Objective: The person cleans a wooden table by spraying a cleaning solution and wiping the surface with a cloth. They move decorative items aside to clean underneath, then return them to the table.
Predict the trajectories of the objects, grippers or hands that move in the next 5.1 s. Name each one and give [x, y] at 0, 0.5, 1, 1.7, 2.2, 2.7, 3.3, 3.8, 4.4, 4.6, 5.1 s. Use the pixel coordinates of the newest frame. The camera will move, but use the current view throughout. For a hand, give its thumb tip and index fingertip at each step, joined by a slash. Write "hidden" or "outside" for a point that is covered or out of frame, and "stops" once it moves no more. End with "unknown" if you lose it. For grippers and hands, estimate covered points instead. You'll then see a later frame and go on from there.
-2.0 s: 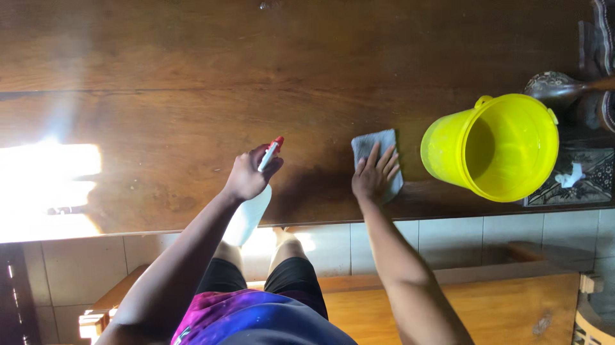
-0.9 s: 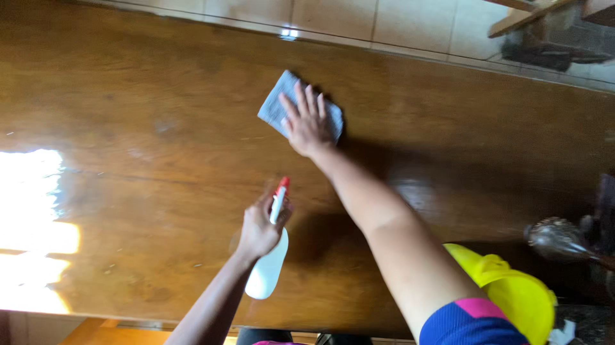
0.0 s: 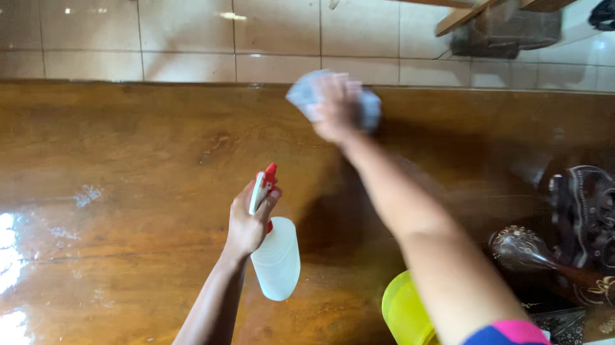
white spray bottle with red nozzle: [274, 245] [279, 246] [263, 279] outside outside outside outside outside outside outside [316, 326]
gray-blue cleaning cloth: [333, 101] [376, 107] [318, 231] [262, 263] [316, 330] [317, 339] outside outside outside [329, 339] [353, 342]
left hand: [275, 193]/[275, 192] [287, 195]/[283, 187] [272, 248]/[273, 237] [194, 334]/[199, 327] outside outside outside outside outside outside outside/[319, 329]
right hand: [315, 106]/[318, 79] [361, 100]/[368, 77] [299, 229]/[310, 207] [253, 255]/[257, 230] [309, 321]/[304, 297] [309, 328]/[296, 307] outside outside [252, 334]/[253, 311] [318, 324]/[327, 302] [386, 328]/[377, 312]

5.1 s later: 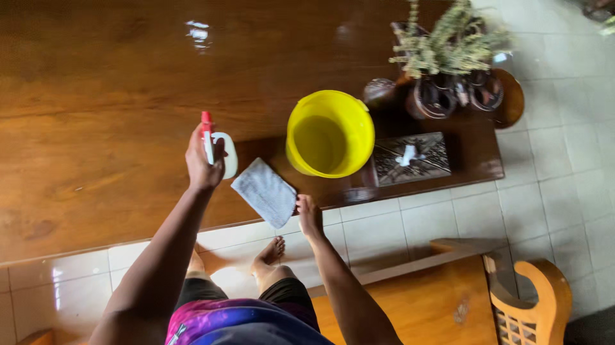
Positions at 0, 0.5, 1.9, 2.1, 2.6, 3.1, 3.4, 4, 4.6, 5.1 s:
yellow plastic bucket: [330, 134] [327, 134] [171, 66] [168, 65] [176, 72] stops
carved dark tissue box: [408, 159] [408, 159] [408, 159] [408, 159] [408, 159] [392, 161] [427, 157] [465, 149] [471, 148] [471, 148]
butterfly-shaped wooden cup holder: [454, 86] [454, 86] [454, 86] [454, 86] [454, 86] [454, 86] [454, 86] [454, 86] [453, 58] [463, 50]
wooden vase with flower sprigs: [415, 69] [415, 69] [415, 69] [415, 69] [415, 69] [415, 69] [415, 69] [415, 69] [415, 69] [381, 95]
left hand: [222, 138]/[210, 124] [188, 148]/[178, 122] [132, 81]/[122, 73] [132, 80]/[106, 73] [265, 151]/[266, 140] [355, 165]/[344, 164] [397, 160]/[381, 156] [389, 131]/[378, 125] [426, 90]/[418, 78] [417, 103]/[414, 102]
right hand: [302, 194]/[297, 193] [343, 168]/[348, 169] [219, 78]/[237, 62] [217, 81]/[227, 78] [386, 179]/[383, 176] [421, 161]/[417, 161] [443, 161]/[440, 164] [477, 133]/[490, 130] [486, 93]/[486, 89] [504, 78]/[517, 69]

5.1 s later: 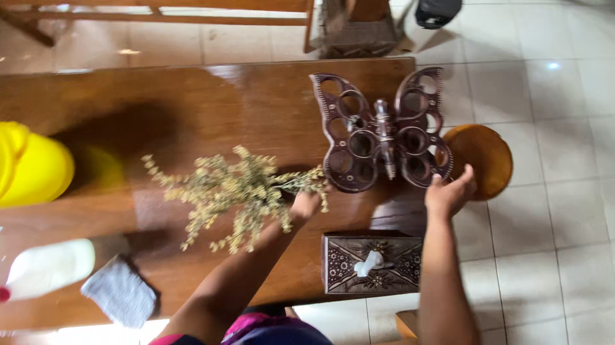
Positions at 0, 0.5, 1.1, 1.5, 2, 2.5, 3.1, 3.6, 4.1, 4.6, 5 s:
white spray bottle with red nozzle: [48, 268] [48, 268] [48, 268] [48, 268] [48, 268] [48, 268] [82, 259] [136, 227] [178, 196] [181, 182] [181, 186]
gray-blue cleaning cloth: [120, 292] [120, 292] [120, 292] [120, 292] [120, 292] [130, 290] [161, 272] [243, 223] [288, 134] [255, 155] [264, 80]
wooden vase with flower sprigs: [255, 195] [257, 179] [414, 219] [420, 220] [403, 218] stops
left hand: [329, 190]/[328, 187] [271, 191]/[255, 182] [379, 218]/[388, 208] [366, 250]/[373, 222] [161, 344]/[148, 331] outside/[55, 343] [45, 258]/[33, 228] [132, 181]/[138, 170] [198, 136]/[199, 143] [195, 120]/[194, 134] [189, 128]/[189, 126]
right hand: [432, 174]/[450, 165] [261, 193]/[268, 173] [388, 220]/[390, 220] [402, 216]/[414, 200] [277, 274]/[278, 260] [160, 311]/[151, 293] [164, 264]/[166, 239] [249, 211]/[266, 196] [278, 136]/[305, 121] [241, 160]/[260, 142] [243, 82]/[273, 59]

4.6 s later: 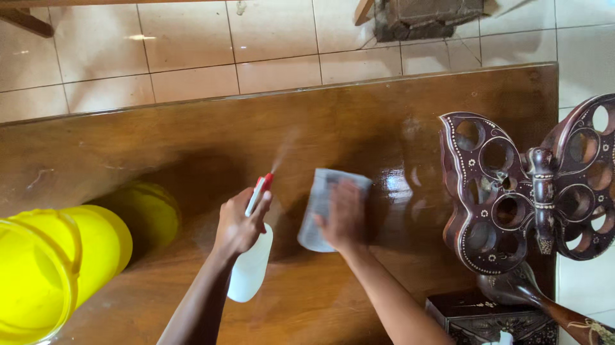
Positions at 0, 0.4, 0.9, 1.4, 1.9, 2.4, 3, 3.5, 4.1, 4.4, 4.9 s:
white spray bottle with red nozzle: [251, 254] [253, 262] [232, 285] outside outside outside outside outside [295, 283] [294, 279] [225, 344]
gray-blue cleaning cloth: [333, 210] [335, 107] [364, 120] [299, 173] [329, 281] [192, 274] outside [380, 270] [387, 136] [336, 107] [359, 246]
left hand: [271, 194]/[266, 203] [267, 210]/[262, 198] [224, 233]/[229, 224] [197, 329]/[197, 324] [183, 342]/[186, 342] outside outside [285, 332]/[283, 316] [324, 241]/[322, 236] [324, 231]/[322, 224] [249, 299]/[244, 288]
right hand: [314, 214]/[333, 186] [305, 107]/[347, 76] [345, 122]/[373, 91] [283, 170]/[309, 138] [320, 270]/[334, 243] [179, 270]/[183, 235] [317, 327]/[351, 324] [363, 251]/[398, 239] [368, 128]/[409, 114] [319, 106]/[339, 70] [340, 241]/[367, 214]

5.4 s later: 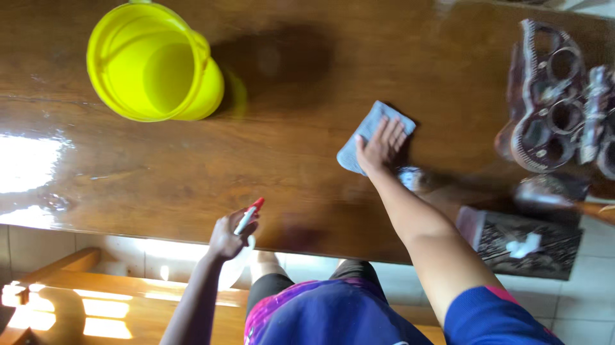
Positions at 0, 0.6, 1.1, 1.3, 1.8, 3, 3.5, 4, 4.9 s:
white spray bottle with red nozzle: [236, 256] [156, 251] [164, 261] [176, 261] [317, 267] [358, 124] [328, 162] [317, 251] [218, 315]
gray-blue cleaning cloth: [376, 139] [291, 211] [275, 214] [242, 213] [414, 241] [356, 13] [416, 115] [408, 165] [298, 215]
left hand: [257, 222]/[256, 210] [184, 230]/[186, 224] [194, 247]/[194, 238] [209, 246]/[209, 239] [353, 249]/[346, 236] [373, 87]/[373, 94] [342, 112]/[341, 117] [340, 208]/[332, 211] [201, 276]/[205, 270]
right hand: [358, 136]/[389, 116] [277, 218]/[290, 193] [258, 219]/[274, 194] [232, 223]/[240, 196] [398, 237]/[424, 221] [348, 14]/outside [399, 116]/[427, 93] [393, 163]/[422, 147] [291, 230]/[284, 202]

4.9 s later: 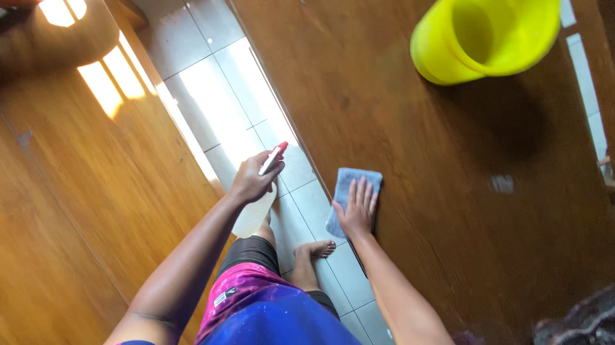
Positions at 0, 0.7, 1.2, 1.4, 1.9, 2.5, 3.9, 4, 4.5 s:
white spray bottle with red nozzle: [257, 201] [210, 136] [262, 224] [272, 275] [257, 277] [197, 94] outside outside outside
gray-blue cleaning cloth: [354, 201] [291, 59] [356, 205] [381, 265] [376, 240] [273, 21] outside outside outside
left hand: [284, 163]/[282, 161] [236, 99]/[232, 91] [299, 199]/[296, 188] [315, 246]/[307, 238] [276, 229]/[274, 222] [210, 51]/[211, 50] outside outside outside
right hand: [335, 203]/[356, 181] [269, 66]/[288, 32] [335, 208]/[360, 183] [361, 264]/[387, 246] [357, 241]/[382, 220] [250, 30]/outside outside outside outside

